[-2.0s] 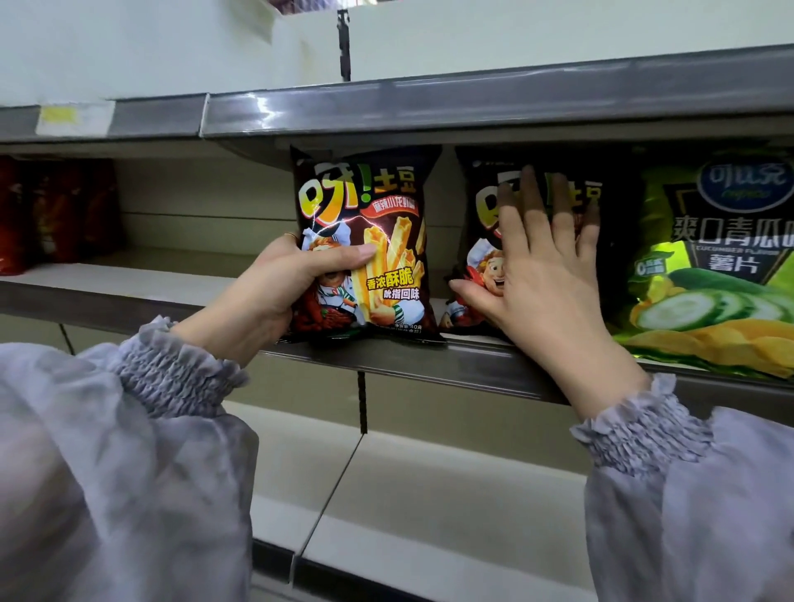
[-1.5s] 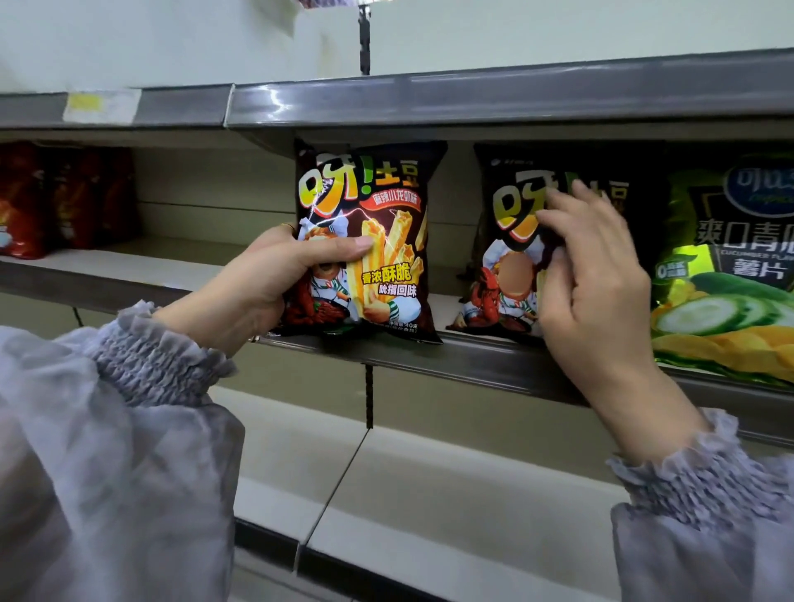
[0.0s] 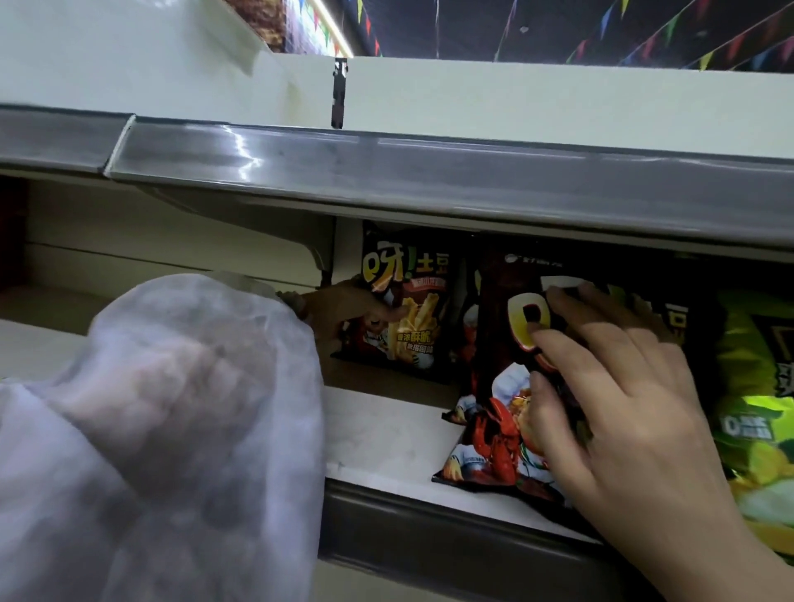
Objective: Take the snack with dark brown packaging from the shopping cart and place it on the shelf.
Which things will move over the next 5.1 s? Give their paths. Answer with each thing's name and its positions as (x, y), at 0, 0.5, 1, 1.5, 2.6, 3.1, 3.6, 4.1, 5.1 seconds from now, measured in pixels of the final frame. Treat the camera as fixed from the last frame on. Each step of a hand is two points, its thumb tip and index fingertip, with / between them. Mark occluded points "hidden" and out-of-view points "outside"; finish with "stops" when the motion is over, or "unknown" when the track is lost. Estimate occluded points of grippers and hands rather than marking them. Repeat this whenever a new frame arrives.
left hand: (423, 311)/(397, 314) (413, 314)/(399, 303) (388, 275)/(387, 289) (244, 394)/(235, 376) unknown
right hand: (545, 369)/(542, 332) (544, 368)/(544, 327) (559, 366)/(554, 326) (385, 466)/(364, 434) outside outside outside outside outside

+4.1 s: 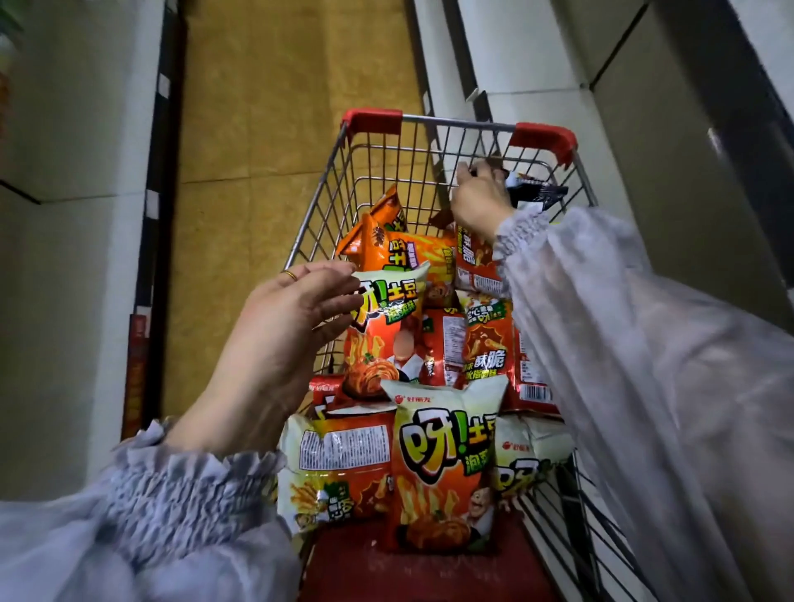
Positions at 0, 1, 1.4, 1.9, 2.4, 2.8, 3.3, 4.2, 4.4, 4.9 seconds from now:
dark brown snack bag: (519, 192) (437, 227) (476, 258) hidden hidden hidden hidden hidden hidden hidden
orange snack bag with white top: (529, 248) (520, 234) stops
left hand: (350, 267)/(357, 267) (388, 232)/(433, 236) unknown
right hand: (469, 203)/(464, 164) (470, 490)/(421, 438) unknown

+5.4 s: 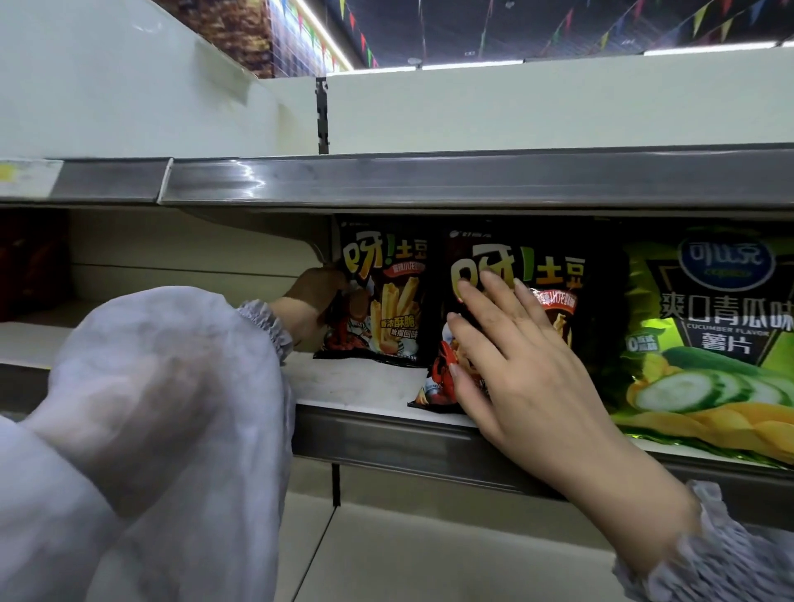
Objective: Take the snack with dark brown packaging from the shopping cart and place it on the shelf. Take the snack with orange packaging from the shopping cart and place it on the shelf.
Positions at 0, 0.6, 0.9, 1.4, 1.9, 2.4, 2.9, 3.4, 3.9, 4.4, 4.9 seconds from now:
left hand: (347, 289)/(359, 285) (257, 331)/(253, 304) (65, 593)/(61, 569) outside outside outside outside outside outside outside outside
right hand: (459, 354)/(458, 315) (335, 444)/(328, 424) outside/(129, 600) outside outside outside outside outside outside outside outside

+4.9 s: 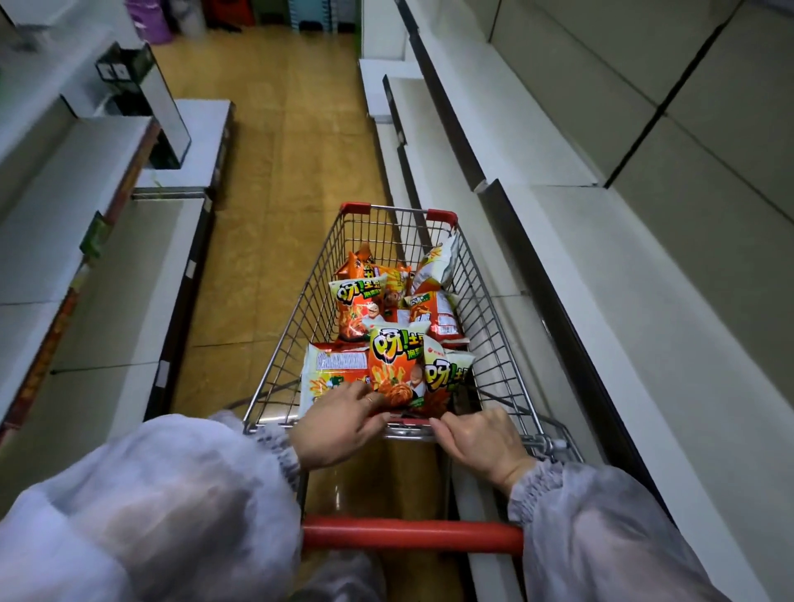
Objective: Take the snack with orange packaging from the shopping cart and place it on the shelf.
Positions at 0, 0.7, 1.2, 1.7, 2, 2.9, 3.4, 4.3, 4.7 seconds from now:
orange snack bag with white top: (397, 364) (397, 364) (397, 364) (397, 364) (396, 360) (365, 293) (356, 285) (417, 228) (486, 189)
orange snack bag with white top: (445, 375) (445, 375) (445, 375) (445, 375) (445, 375) (445, 375) (426, 388) (469, 276) (549, 290)
left hand: (394, 408)/(391, 386) (447, 515)/(438, 478) (452, 378)/(448, 385) (380, 284)/(378, 290) (370, 293)/(370, 301) (380, 270)/(348, 268) (365, 267)/(335, 253) (438, 232)/(408, 193) (555, 224)/(509, 174)
right hand: (430, 407)/(452, 434) (432, 419)/(431, 398) (421, 382)/(419, 383) (388, 333)/(403, 340) (376, 353)/(422, 343) (399, 296)/(404, 299) (423, 344)/(425, 339) (485, 181)/(485, 183) (619, 62)/(611, 51)

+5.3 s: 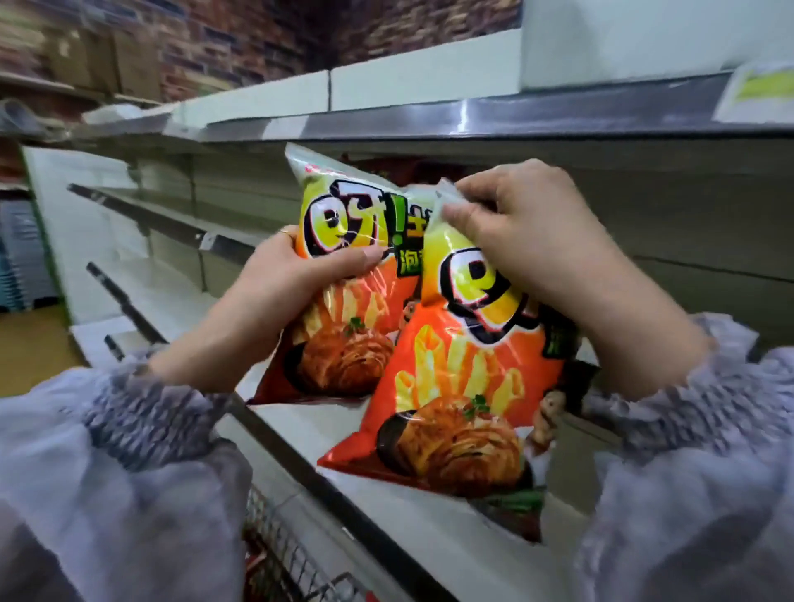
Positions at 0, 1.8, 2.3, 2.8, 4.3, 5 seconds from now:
orange snack bag with white top: (347, 285) hidden hidden (606, 265) outside outside
orange snack bag with white top: (465, 366) (724, 354) (748, 326) outside hidden hidden
right hand: (450, 193)/(460, 217) outside (745, 290)/(746, 309) outside (768, 344)/outside (751, 317)/outside

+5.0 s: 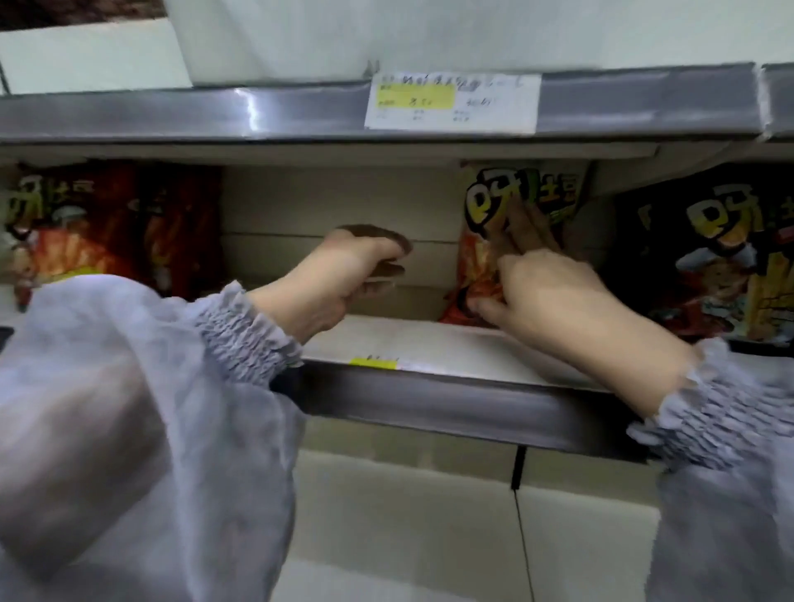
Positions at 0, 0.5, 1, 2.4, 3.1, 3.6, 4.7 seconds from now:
left hand: (401, 249)/(402, 247) outside outside outside outside outside outside
right hand: (460, 290)/(486, 240) (16, 559)/(44, 508) outside outside outside outside outside/(12, 442)

